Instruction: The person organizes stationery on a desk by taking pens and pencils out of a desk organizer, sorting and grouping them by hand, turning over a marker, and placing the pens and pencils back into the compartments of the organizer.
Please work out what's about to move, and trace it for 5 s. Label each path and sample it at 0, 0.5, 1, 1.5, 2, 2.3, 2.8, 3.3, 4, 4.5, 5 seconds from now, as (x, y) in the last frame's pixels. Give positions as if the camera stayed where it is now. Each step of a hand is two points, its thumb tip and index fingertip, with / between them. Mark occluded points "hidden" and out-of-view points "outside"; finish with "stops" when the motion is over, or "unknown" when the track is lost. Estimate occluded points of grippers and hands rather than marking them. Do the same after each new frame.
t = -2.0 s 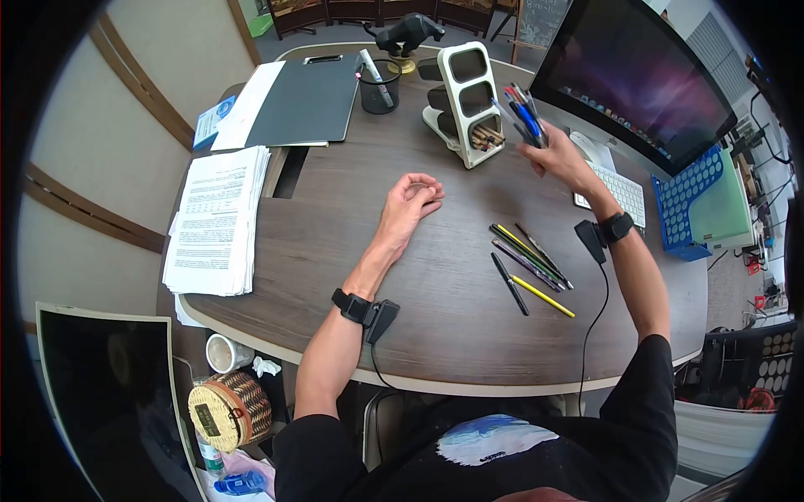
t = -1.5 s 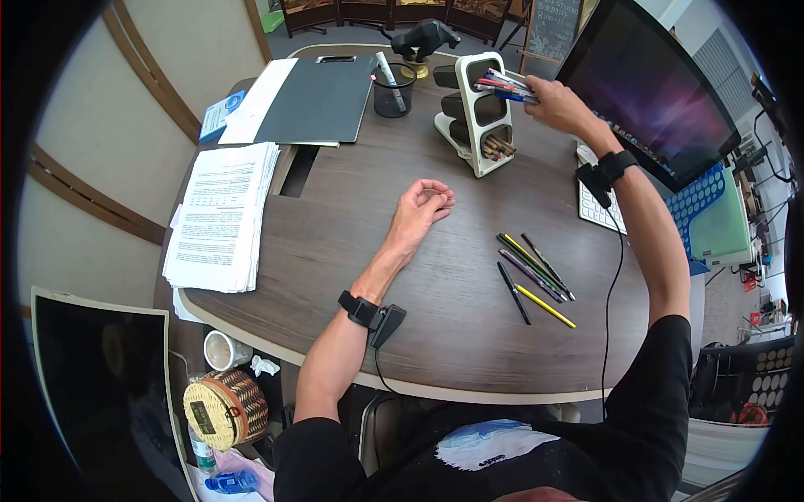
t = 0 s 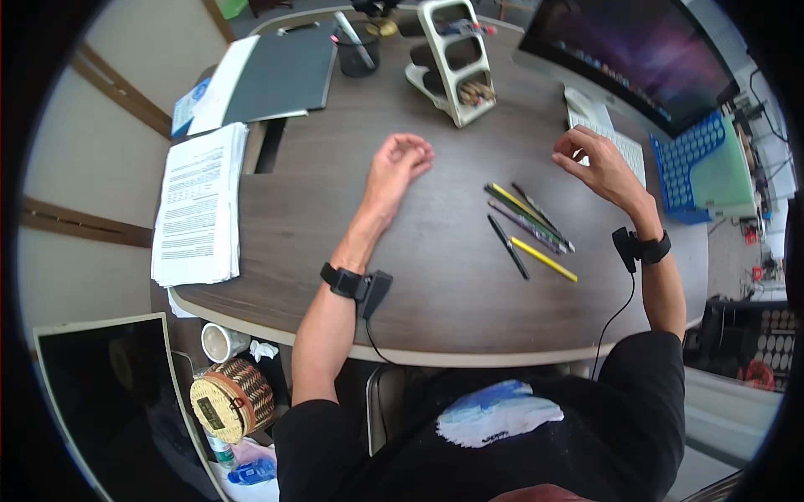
bunch of yellow, green and black pencils: (529, 228) (519, 221) (526, 224) (610, 177) (612, 200) (567, 195) (551, 189) (509, 75) (477, 60) stops
right hand: (556, 162)/(563, 153) (521, 259)/(530, 205) (546, 245)/(546, 221) (576, 176)/(585, 177) (584, 186)/(590, 190) (543, 197)/(549, 207) (534, 193)/(535, 201) (522, 94)/(533, 89) (484, 72)/(486, 58) (570, 148)/(557, 142) (562, 173)/(556, 176)

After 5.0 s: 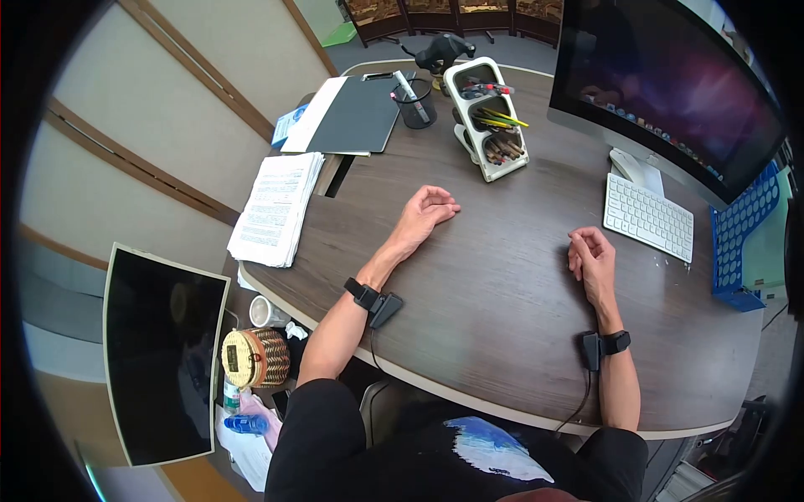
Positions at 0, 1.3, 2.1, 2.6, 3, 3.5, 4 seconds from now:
left hand: (451, 203)/(448, 192) (521, 140)/(519, 118) (511, 137)/(512, 117) (528, 145)/(526, 117) (521, 131)/(522, 122) (503, 77)/(499, 62) (500, 97)/(491, 78)

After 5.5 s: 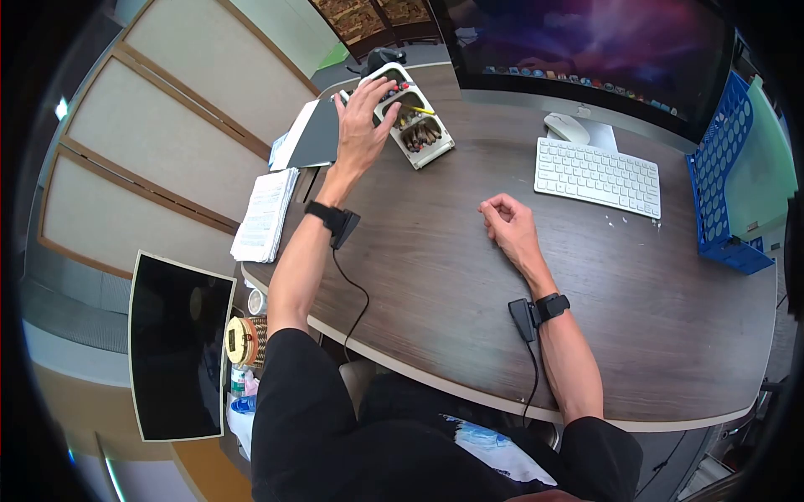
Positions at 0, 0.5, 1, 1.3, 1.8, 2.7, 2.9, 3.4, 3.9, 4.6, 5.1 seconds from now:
left hand: (400, 109)/(394, 85) (424, 166)/(414, 142) (426, 163)/(422, 140) (419, 166)/(414, 140) (415, 169)/(391, 138) (414, 167)/(395, 151) (412, 173)/(393, 154) (420, 169)/(417, 180) (479, 180)/(469, 189) (468, 183)/(448, 192) (469, 195)/(447, 196)
right hand: (482, 204)/(482, 213) (481, 206)/(481, 214) (481, 205)/(480, 214) (482, 205)/(481, 214) (481, 206)/(480, 214) (482, 205)/(482, 213) (481, 205)/(482, 214) (482, 205)/(482, 212) (481, 206)/(481, 213) (481, 207)/(482, 214) (491, 215)/(511, 226)

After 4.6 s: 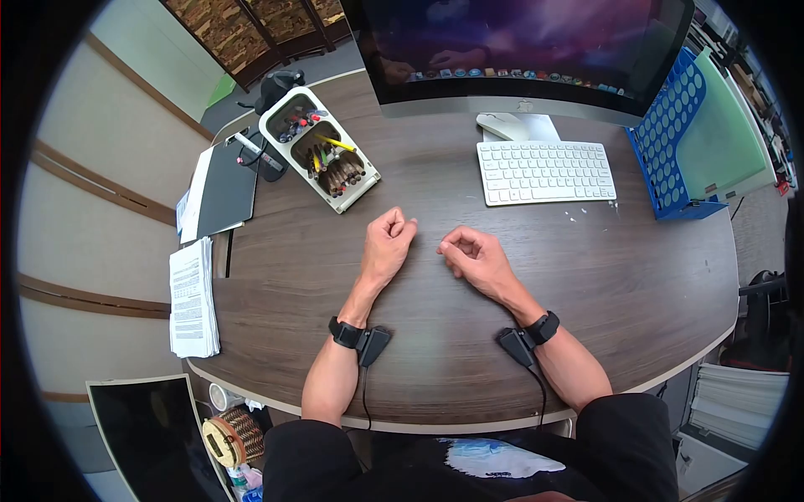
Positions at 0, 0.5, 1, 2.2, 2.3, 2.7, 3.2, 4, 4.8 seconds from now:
right hand: (440, 248)/(442, 253) (452, 251)/(478, 259) (457, 250)/(481, 258) (444, 246)/(472, 259) stops

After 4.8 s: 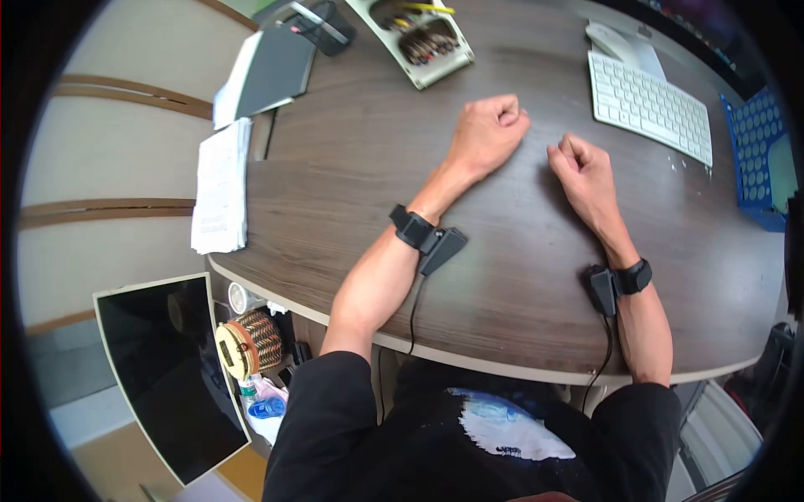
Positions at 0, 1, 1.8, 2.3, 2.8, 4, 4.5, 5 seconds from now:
bunch of red, blue and black pens: outside outside outside (487, 18) (509, 205) (502, 202) stops
bunch of yellow, green and black pencils: (407, 13) (407, 13) (407, 13) (407, 13) (407, 13) (428, 11) (499, 82) (519, 152)
left hand: (525, 113)/(493, 122) outside outside (486, 35)/(491, 18) (539, 238)/(550, 198) (432, 20)/outside (490, 83)/(502, 69) (545, 183)/(528, 138)
right hand: (549, 150)/(578, 170) (553, 150)/(579, 171) (553, 150)/(583, 173) (553, 149)/(579, 171) (567, 135)/(587, 165) (559, 140)/(582, 166) (561, 138)/(582, 165) (578, 130)/(593, 161)

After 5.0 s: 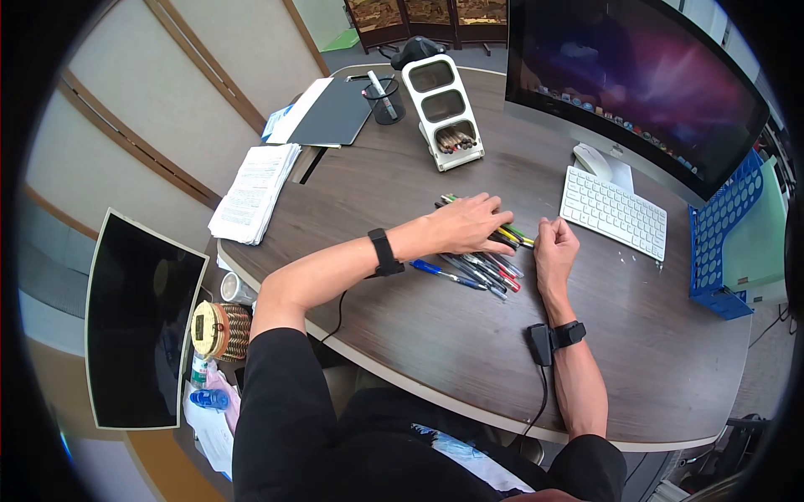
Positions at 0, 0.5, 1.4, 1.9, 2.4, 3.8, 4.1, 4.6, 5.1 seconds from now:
bunch of natural wood pencils: (456, 139) (456, 139) (467, 140) (468, 138) (471, 142) (503, 211) (487, 207) (493, 212) (486, 208)
left hand: (507, 252)/(503, 221) (453, 162)/(465, 129) (474, 150)/(472, 130) (476, 146)/(475, 132) (473, 153)/(480, 139) (518, 228)/(513, 191) (478, 224)/(476, 182) (490, 235)/(493, 192) (421, 159)/(438, 160)
right hand: (541, 220)/(548, 243) (507, 233)/(510, 217) unknown

